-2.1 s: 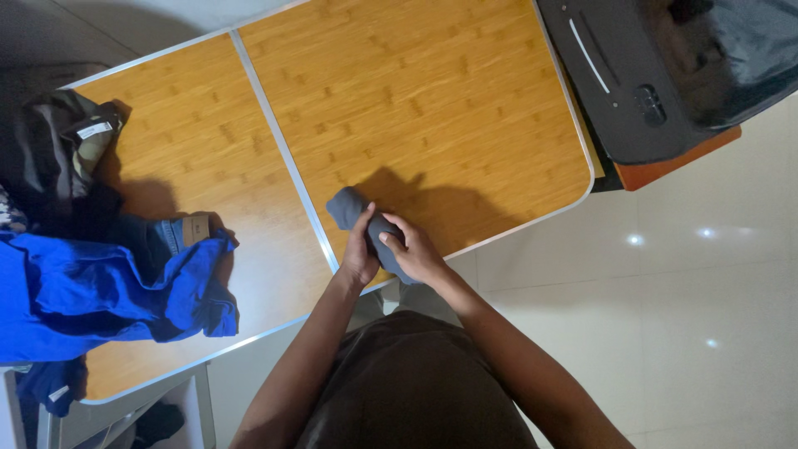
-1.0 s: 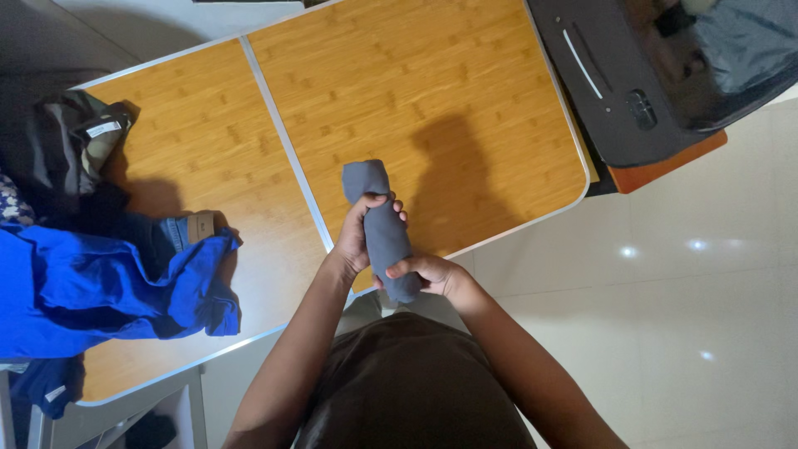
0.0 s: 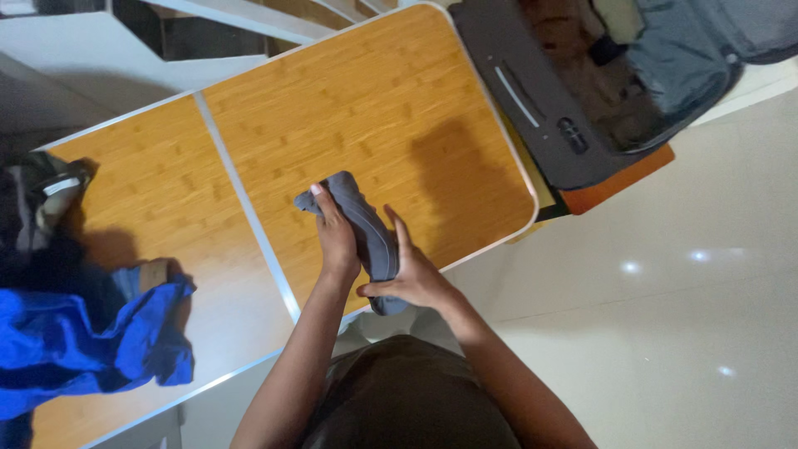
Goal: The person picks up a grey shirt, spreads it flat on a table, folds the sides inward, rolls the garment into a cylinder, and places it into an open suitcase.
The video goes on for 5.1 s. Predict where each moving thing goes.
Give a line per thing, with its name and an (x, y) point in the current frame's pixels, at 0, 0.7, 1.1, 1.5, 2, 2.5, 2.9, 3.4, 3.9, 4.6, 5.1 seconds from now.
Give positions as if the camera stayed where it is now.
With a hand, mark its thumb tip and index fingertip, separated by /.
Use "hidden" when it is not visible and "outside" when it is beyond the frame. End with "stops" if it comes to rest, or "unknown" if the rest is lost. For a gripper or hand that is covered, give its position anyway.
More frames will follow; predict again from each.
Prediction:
rolled grey shirt: (364, 237) (452, 203) (470, 172) (484, 152) (613, 72) (669, 46) (665, 42) (635, 59) (635, 61) (614, 62) (608, 73)
left hand: (312, 188)/(355, 191) (400, 157)/(429, 160) (418, 129)/(445, 131) (423, 120)/(455, 108) (496, 111)/(503, 117) (498, 121)/(503, 123) (556, 80)/(549, 86) outside/(610, 9) outside (599, 9)/(593, 17) (604, 5)/(607, 13)
right hand: (364, 289)/(392, 210) (461, 241)/(465, 186) (476, 201)/(482, 143) (499, 167)/(495, 126) (632, 82)/(618, 53) (665, 62)/(666, 28) (667, 56)/(676, 19) (634, 89)/(644, 40) (655, 90)/(597, 90) (645, 63)/(608, 67) (633, 84)/(577, 106)

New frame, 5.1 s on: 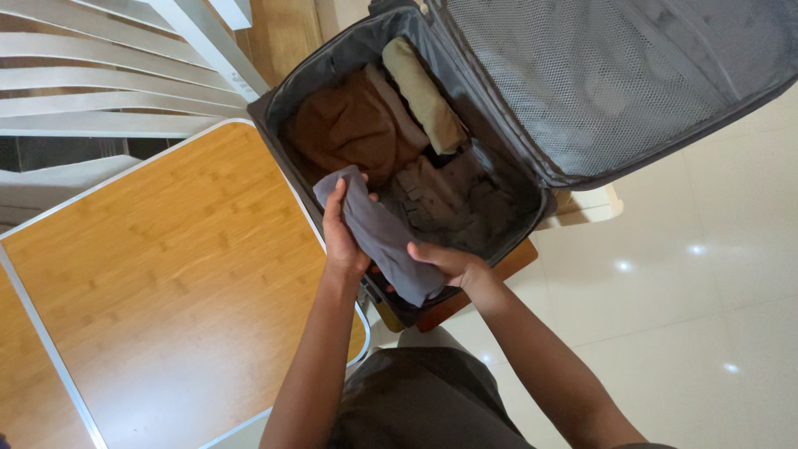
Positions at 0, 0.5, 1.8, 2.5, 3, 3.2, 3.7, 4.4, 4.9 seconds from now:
rolled grey shirt: (380, 236) (384, 235) (470, 181) (481, 178) (486, 183) stops
left hand: (339, 183)/(363, 178) (348, 181)/(368, 180) (354, 187)/(369, 181) (353, 192)/(372, 188) (358, 194)/(375, 189) (358, 193)/(376, 189) (360, 192)/(378, 188) (362, 198)/(379, 193) (364, 198)/(381, 192)
right hand: (409, 248)/(386, 244) (403, 242)/(403, 222) (470, 202)/(466, 163) (487, 199)/(479, 169) (480, 225)/(493, 202) (481, 219)/(489, 203) (452, 204)/(460, 196) (431, 144)/(437, 131) (415, 135)/(417, 120)

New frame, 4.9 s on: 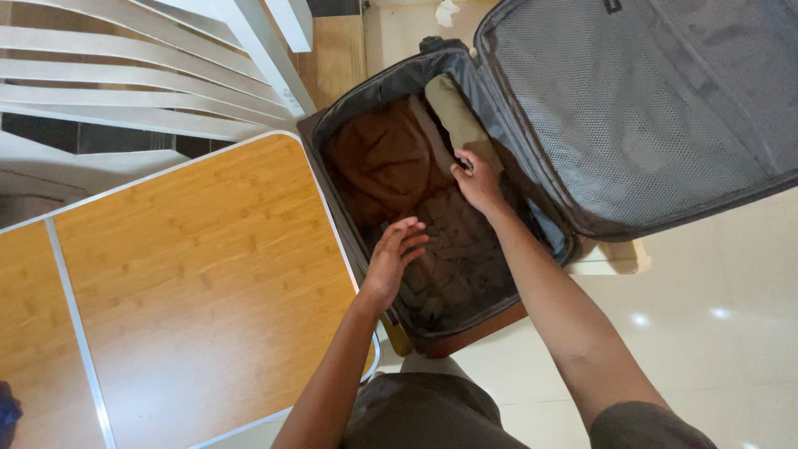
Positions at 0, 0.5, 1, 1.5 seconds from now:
left hand: (400, 223)/(416, 218) (359, 228)/(377, 221) (289, 253)/(307, 241) (139, 353)/(161, 335)
right hand: (452, 165)/(455, 151) (427, 164)/(443, 134) (381, 182)/(395, 155) (181, 346)/(203, 300)

